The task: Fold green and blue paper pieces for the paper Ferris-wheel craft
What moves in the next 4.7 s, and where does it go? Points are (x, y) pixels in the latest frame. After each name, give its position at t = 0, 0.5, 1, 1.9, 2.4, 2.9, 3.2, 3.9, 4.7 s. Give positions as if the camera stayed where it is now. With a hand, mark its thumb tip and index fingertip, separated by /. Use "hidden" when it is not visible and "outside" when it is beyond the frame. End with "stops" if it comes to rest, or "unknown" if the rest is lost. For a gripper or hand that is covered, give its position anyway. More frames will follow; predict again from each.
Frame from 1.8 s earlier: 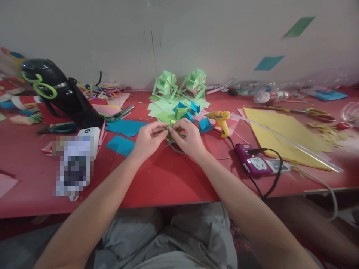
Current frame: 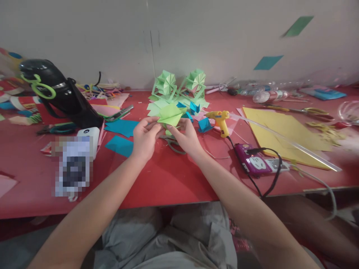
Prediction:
folded green origami paper: (171, 117) (168, 115) (167, 115) (166, 115) (170, 120) (169, 122) (169, 128) stops
left hand: (162, 123)/(158, 119) (161, 123)/(158, 120) (161, 124)/(158, 120) (158, 122)/(154, 118) (164, 125)/(162, 123) (161, 127)/(161, 122) (165, 132)/(165, 125) (166, 133)/(167, 126) (165, 126)/(164, 124)
right hand: (167, 125)/(174, 121) (166, 125)/(171, 129) (167, 124)/(171, 130) (168, 129)/(170, 123) (170, 123)/(171, 123) (167, 129)/(178, 113) (171, 131)/(165, 130) (169, 131)/(164, 131) (169, 135)/(161, 133)

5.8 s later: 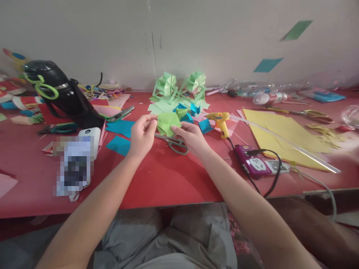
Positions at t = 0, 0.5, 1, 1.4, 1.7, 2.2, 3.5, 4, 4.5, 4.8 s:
folded green origami paper: (168, 124) (172, 125) (167, 138) (165, 142) (166, 143) (167, 143) (170, 132) stops
left hand: (157, 120)/(157, 117) (164, 127)/(165, 127) (168, 129)/(166, 132) (169, 129)/(165, 133) (169, 130)/(165, 137) (169, 132)/(164, 140) (173, 133)/(173, 131) stops
right hand: (171, 126)/(174, 129) (180, 119)/(181, 126) (168, 130)/(173, 137) (165, 136)/(170, 142) (165, 137)/(171, 143) (168, 130)/(175, 140) (169, 130)/(170, 131) (169, 132)/(169, 131) (174, 123)/(174, 128) (176, 123)/(175, 127)

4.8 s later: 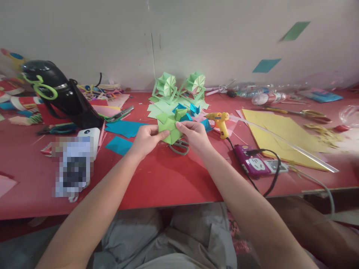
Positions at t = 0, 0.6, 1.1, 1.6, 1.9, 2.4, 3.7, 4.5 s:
left hand: (173, 132)/(171, 130) (172, 135)/(169, 131) (172, 136)/(171, 135) (170, 130)/(165, 132) (172, 135)/(166, 129) (170, 133)/(166, 127) (168, 133)/(164, 125) (164, 133)/(165, 126)
right hand: (176, 123)/(174, 128) (178, 121)/(177, 129) (170, 130)/(173, 135) (170, 130)/(177, 138) (168, 131)/(175, 139) (172, 128)/(177, 137) (169, 130)/(168, 125) (169, 134)/(165, 128)

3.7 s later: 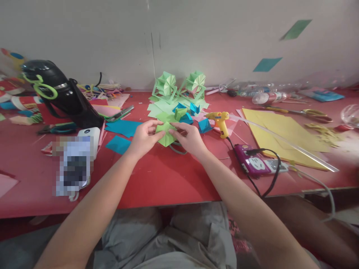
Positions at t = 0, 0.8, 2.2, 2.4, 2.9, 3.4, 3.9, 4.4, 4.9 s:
folded green origami paper: (166, 134) (165, 134) (168, 146) (165, 153) stops
gray-handled scissors: (174, 145) (174, 145) (174, 145) (169, 138) (173, 136) stops
left hand: (167, 132)/(164, 125) (163, 133)/(164, 125) (168, 140)/(165, 140) (165, 148)/(160, 147) (162, 149)/(158, 151) (161, 149)/(160, 150) (156, 151)/(156, 155) (162, 151)/(160, 150) (163, 147)/(161, 148)
right hand: (169, 130)/(168, 125) (168, 134)/(164, 128) (168, 137)/(170, 139) (165, 145)/(166, 146) (168, 147)/(167, 149) (169, 147)/(167, 149) (175, 150)/(169, 152) (174, 153)/(171, 156) (168, 146)/(169, 148)

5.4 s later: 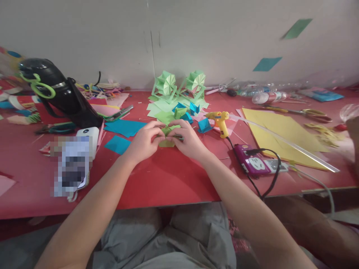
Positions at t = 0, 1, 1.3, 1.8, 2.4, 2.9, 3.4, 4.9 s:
folded green origami paper: (167, 137) (164, 141) (165, 148) (164, 146) (164, 147) (164, 146) (164, 146) (170, 131)
left hand: (163, 136)/(164, 140) (159, 143)/(162, 143) (159, 153)/(162, 152) (159, 147)/(158, 150) (158, 149)/(162, 150) (162, 151)/(162, 150) (164, 153)/(163, 151) (163, 134)/(164, 132)
right hand: (169, 137)/(169, 140) (169, 143)/(166, 146) (171, 154)/(168, 154) (169, 147)/(167, 148) (167, 148)/(166, 150) (166, 150)/(166, 147) (168, 150)/(166, 151) (174, 132)/(182, 139)

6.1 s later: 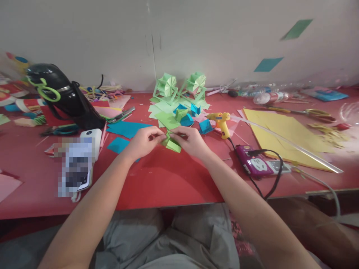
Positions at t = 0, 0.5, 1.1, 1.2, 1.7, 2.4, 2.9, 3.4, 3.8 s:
folded green origami paper: (172, 142) (171, 148) (173, 141) (173, 140) (168, 132) (168, 137) (167, 134) stops
left hand: (167, 136)/(165, 141) (169, 142)/(165, 146) (167, 140)/(166, 137) (168, 141)/(166, 135) (164, 132)/(161, 130) (167, 135)/(167, 136) (165, 133)/(162, 131) (162, 132)/(161, 131) (162, 133)/(157, 128)
right hand: (170, 135)/(168, 138) (168, 140)/(170, 145) (172, 131)/(174, 139) (174, 128)/(175, 137) (173, 130)/(174, 130) (169, 135)/(170, 134) (172, 131)/(171, 133) stops

